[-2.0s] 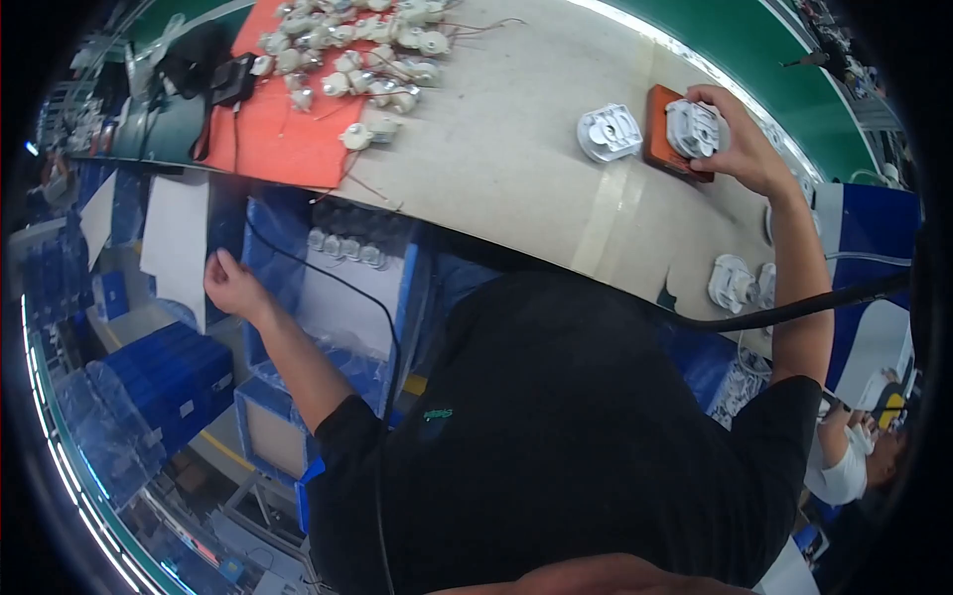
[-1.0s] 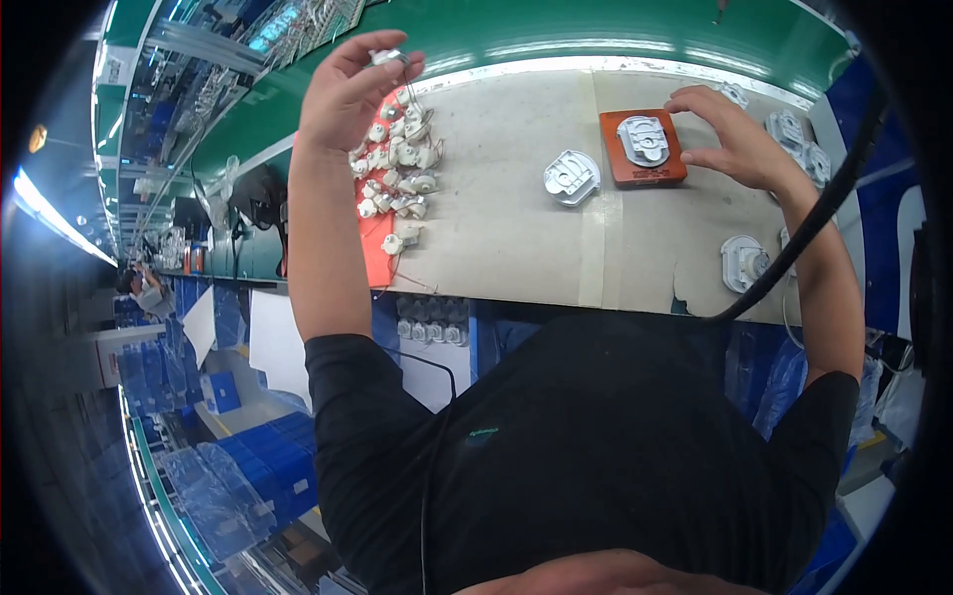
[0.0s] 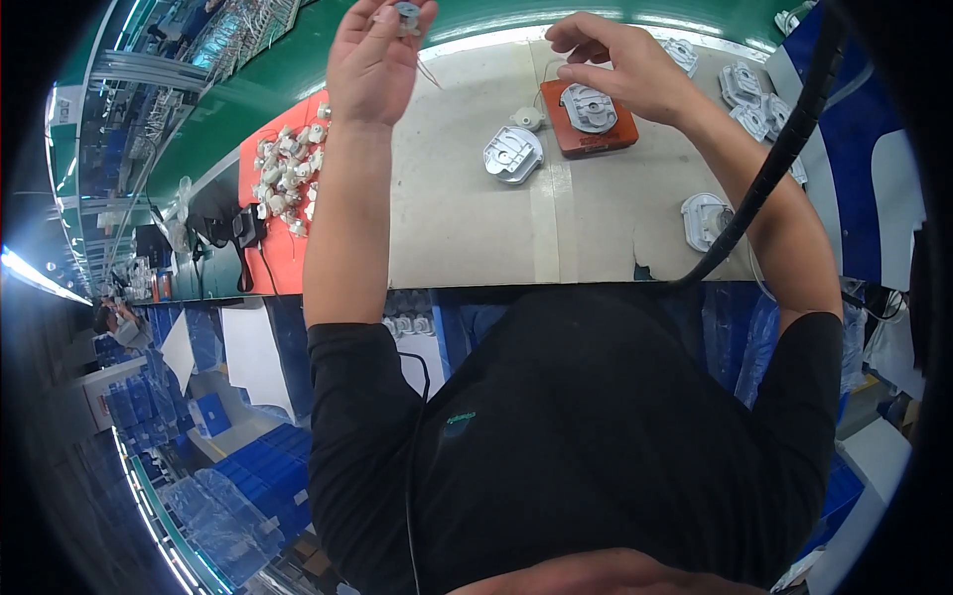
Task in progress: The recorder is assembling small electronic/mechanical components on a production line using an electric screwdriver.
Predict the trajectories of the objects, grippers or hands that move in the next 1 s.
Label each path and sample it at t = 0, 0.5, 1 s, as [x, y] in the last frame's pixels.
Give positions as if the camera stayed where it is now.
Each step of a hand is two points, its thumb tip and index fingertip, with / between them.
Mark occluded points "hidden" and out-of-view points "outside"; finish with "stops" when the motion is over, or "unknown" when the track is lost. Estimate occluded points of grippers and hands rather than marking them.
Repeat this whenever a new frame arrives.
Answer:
small white wired motor: [407, 18] [562, 44] [618, 96]
left hand: [380, 5]/outside [527, 18]/[566, 15] [562, 119]/[548, 104]
right hand: [564, 66]/[554, 34] [575, 38]/[568, 14] [603, 91]/[623, 78]

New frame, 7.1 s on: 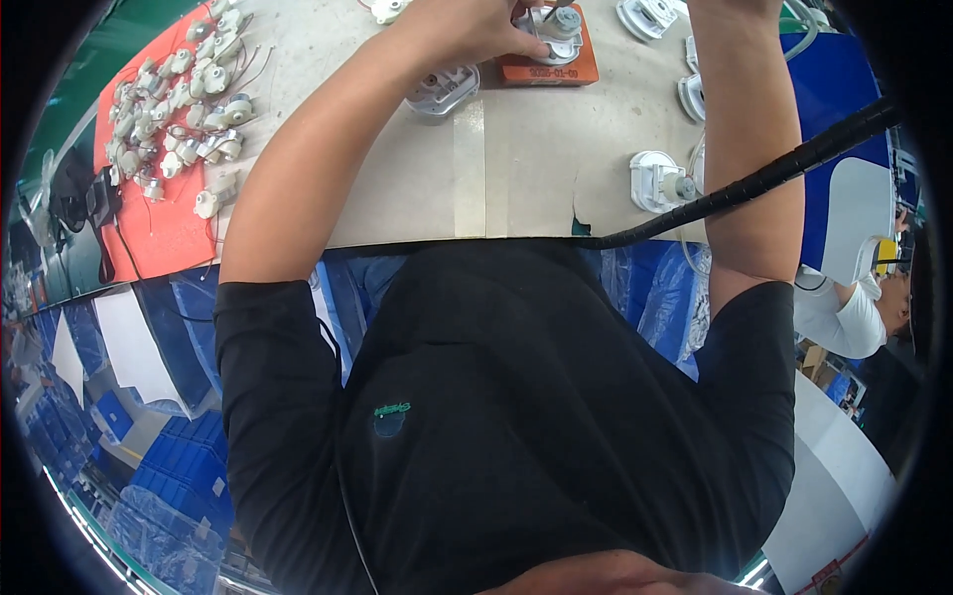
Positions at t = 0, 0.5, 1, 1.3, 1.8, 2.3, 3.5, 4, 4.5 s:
white plastic housing: [554, 40] [557, 35] [559, 32] outside [198, 371] [303, 314] hidden hidden hidden
small white wired motor: [561, 22] [564, 18] [568, 15] outside [196, 376] [298, 315] hidden hidden hidden
small white wired motor: [389, 9] [389, 9] [389, 9] [389, 9] [389, 9] [389, 9] [389, 9] [387, 9] outside
white plastic housing: hidden hidden outside outside outside outside [549, 37] stops
left hand: [544, 47]/[519, 18] [545, 43]/[519, 16] [549, 42]/[532, 0] [331, 49]/[304, 0] [205, 386]/[204, 381] [315, 305]/[317, 311] [126, 312]/[121, 308] [396, 34]/outside outside

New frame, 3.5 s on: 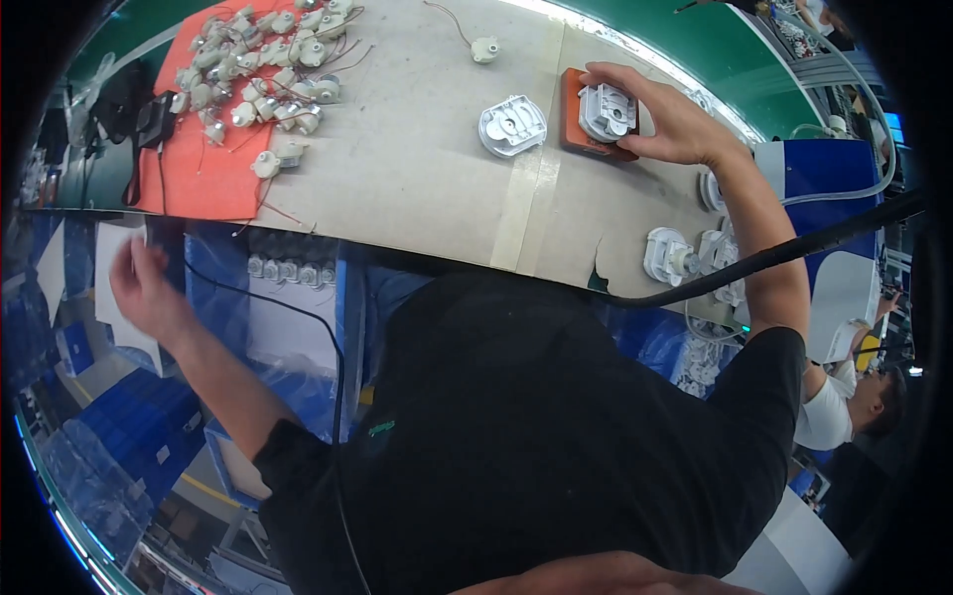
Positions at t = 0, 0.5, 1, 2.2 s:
small white wired motor: [484, 49] [476, 46] outside [618, 102]
left hand: [140, 239]/[135, 233] [475, 71]/[466, 31] [471, 7]/outside [593, 92]/[615, 86]
right hand: [627, 131]/[589, 61] [629, 134]/[578, 67] [626, 115]/[611, 39] [690, 139]/[687, 100]

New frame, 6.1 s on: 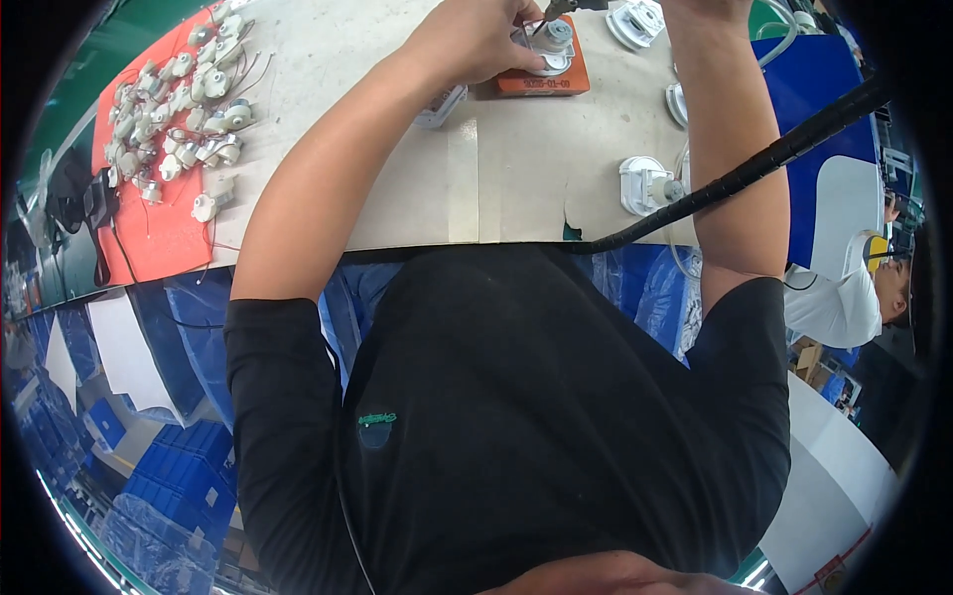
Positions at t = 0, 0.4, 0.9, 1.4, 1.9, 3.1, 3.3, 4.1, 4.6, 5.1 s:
small white wired motor: [554, 33] [558, 29] [541, 36] [183, 123] [322, 326] hidden hidden hidden hidden hidden
white plastic housing: [549, 49] [552, 44] [537, 48] [175, 137] [325, 327] hidden hidden hidden hidden hidden
white plastic housing: hidden hidden outside outside outside [567, 35] [548, 44] [540, 45] stops
small white wired motor: hidden hidden hidden hidden hidden hidden hidden hidden outside [535, 28]
left hand: [539, 56]/[526, 21] [543, 54]/[534, 19] [529, 62]/[519, 24] [192, 172]/[148, 133] [330, 322]/[333, 327] [309, 312]/[307, 318] [187, 366]/[191, 371] [266, 27]/[244, 17] outside [558, 17]/[497, 1]

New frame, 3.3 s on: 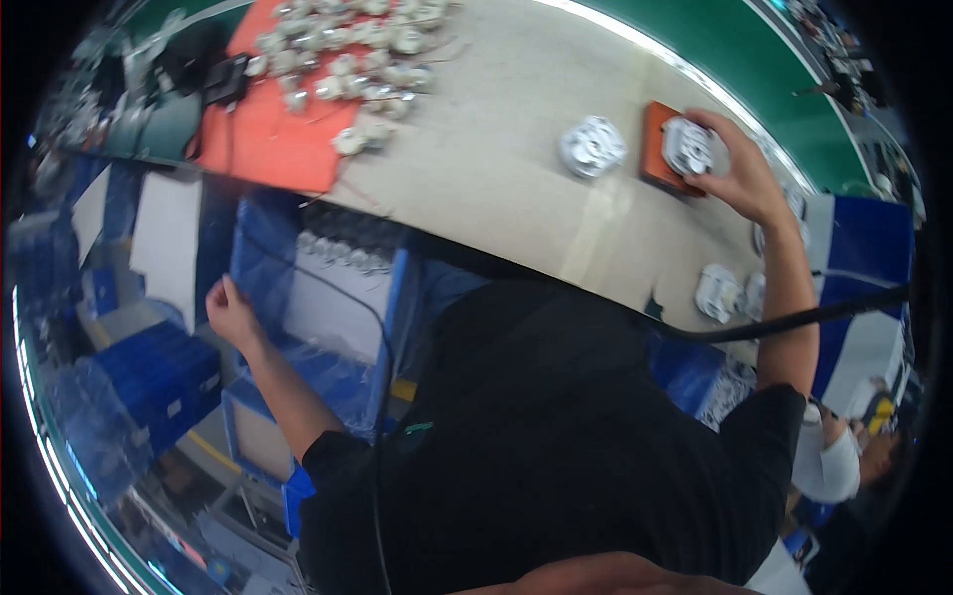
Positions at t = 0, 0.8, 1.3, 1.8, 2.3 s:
small white wired motor: hidden hidden outside [683, 129] [675, 134]
left hand: [225, 275]/[226, 282] [453, 12]/outside outside [702, 128]/[664, 95] [698, 144]/[655, 97]
right hand: [699, 176]/[690, 109] [711, 197]/[717, 148] [719, 193]/[726, 148] [731, 188]/[743, 149] [739, 191]/[748, 153]

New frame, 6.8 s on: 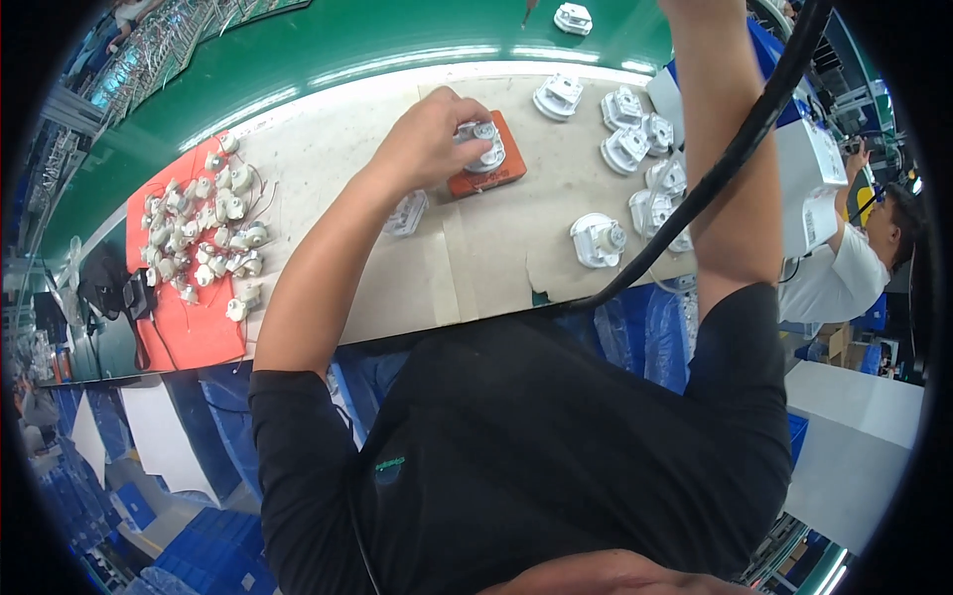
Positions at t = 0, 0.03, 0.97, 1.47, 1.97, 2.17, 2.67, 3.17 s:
white plastic housing: [481, 147] [488, 147] [259, 456] [306, 414] hidden hidden hidden hidden
small white wired motor: [482, 134] [488, 132] [256, 453] [308, 418] hidden hidden hidden hidden
white plastic housing: [573, 19] [573, 19] [559, 9] [615, 15] [616, 83] [573, 95] [476, 145] [481, 146]
black electric screwdriver: [545, 2] [545, 2] hidden hidden hidden hidden hidden outside
left hand: [480, 143]/[474, 112] [479, 143]/[475, 117] [253, 471]/[255, 475] [308, 413]/[311, 423] [291, 431]/[284, 439] [286, 406]/[292, 417] [182, 439]/[177, 438] [258, 169]/[245, 141]

